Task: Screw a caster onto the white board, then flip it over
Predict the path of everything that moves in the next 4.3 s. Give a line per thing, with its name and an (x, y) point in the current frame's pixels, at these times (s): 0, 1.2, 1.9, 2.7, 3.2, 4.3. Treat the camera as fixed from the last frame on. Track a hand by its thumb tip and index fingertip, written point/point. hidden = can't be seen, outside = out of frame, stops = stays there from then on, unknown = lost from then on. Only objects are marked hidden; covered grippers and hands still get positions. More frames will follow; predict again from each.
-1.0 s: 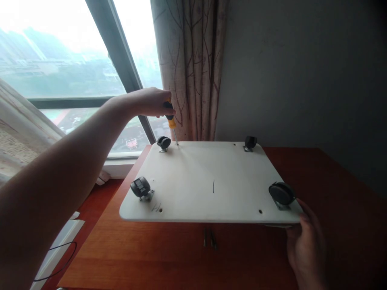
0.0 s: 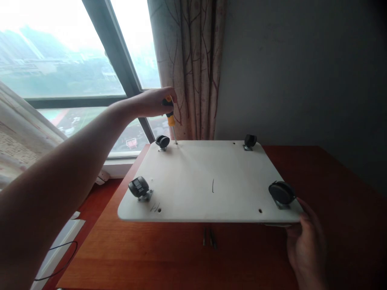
left hand: (172, 109)/(174, 103) (169, 108)/(165, 103) (176, 108)/(172, 103) (173, 108)/(172, 99) (175, 111)/(173, 100) (176, 109)/(176, 102)

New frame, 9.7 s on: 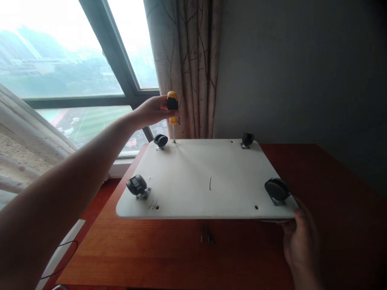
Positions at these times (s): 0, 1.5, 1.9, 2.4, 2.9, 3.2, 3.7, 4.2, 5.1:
yellow and black screwdriver: hidden hidden (184, 156) (180, 258) (182, 261) (204, 275) (230, 288) (332, 258) (342, 252)
right hand: (294, 208)/(292, 198) (295, 207)/(291, 196) (296, 208)/(292, 196) (298, 208)/(291, 196) (301, 211)/(293, 199) (271, 255)/(256, 242) unknown

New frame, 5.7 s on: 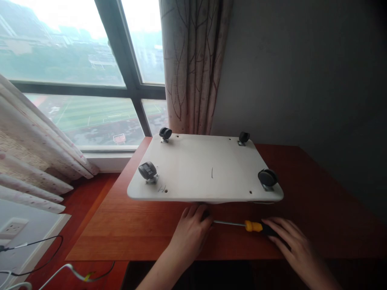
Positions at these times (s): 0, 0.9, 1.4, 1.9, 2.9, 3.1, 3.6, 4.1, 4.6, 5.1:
yellow and black screwdriver: (253, 226) (241, 223) stops
white wavy rail: hidden hidden hidden hidden hidden (209, 189) (205, 186) (205, 183) (205, 182) (208, 187)
left hand: (209, 225)/(213, 221) (188, 228)/(197, 220) (137, 188)/(137, 189) (148, 149)/(149, 152) unknown
right hand: (272, 235)/(261, 221) (259, 229)/(252, 210) (281, 194)/(277, 193) (262, 161)/(259, 166) unknown

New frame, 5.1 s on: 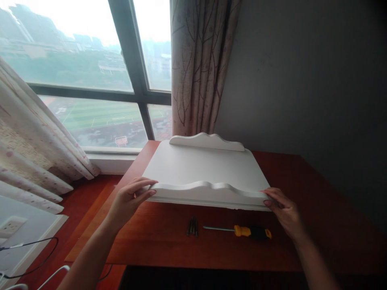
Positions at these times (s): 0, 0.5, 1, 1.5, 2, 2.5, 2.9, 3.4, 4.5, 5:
white wavy rail: (209, 192) (208, 187) (208, 176) (209, 175) (209, 178) stops
left hand: (155, 191)/(157, 184) (152, 184)/(153, 176) (160, 174)/(160, 170) (161, 173)/(163, 167) (160, 176)/(161, 173) (167, 144)/(166, 142) (176, 141)/(174, 139) (176, 140)/(173, 137) (174, 138)/(174, 135) (173, 144)/(173, 140)
right hand: (264, 201)/(261, 195) (267, 196)/(264, 189) (256, 181)/(254, 178) (257, 181)/(254, 175) (256, 183)/(254, 180) (252, 150)/(251, 148) (241, 148)/(242, 145) (241, 147)/(242, 145) (244, 145)/(243, 142) (247, 151)/(246, 148)

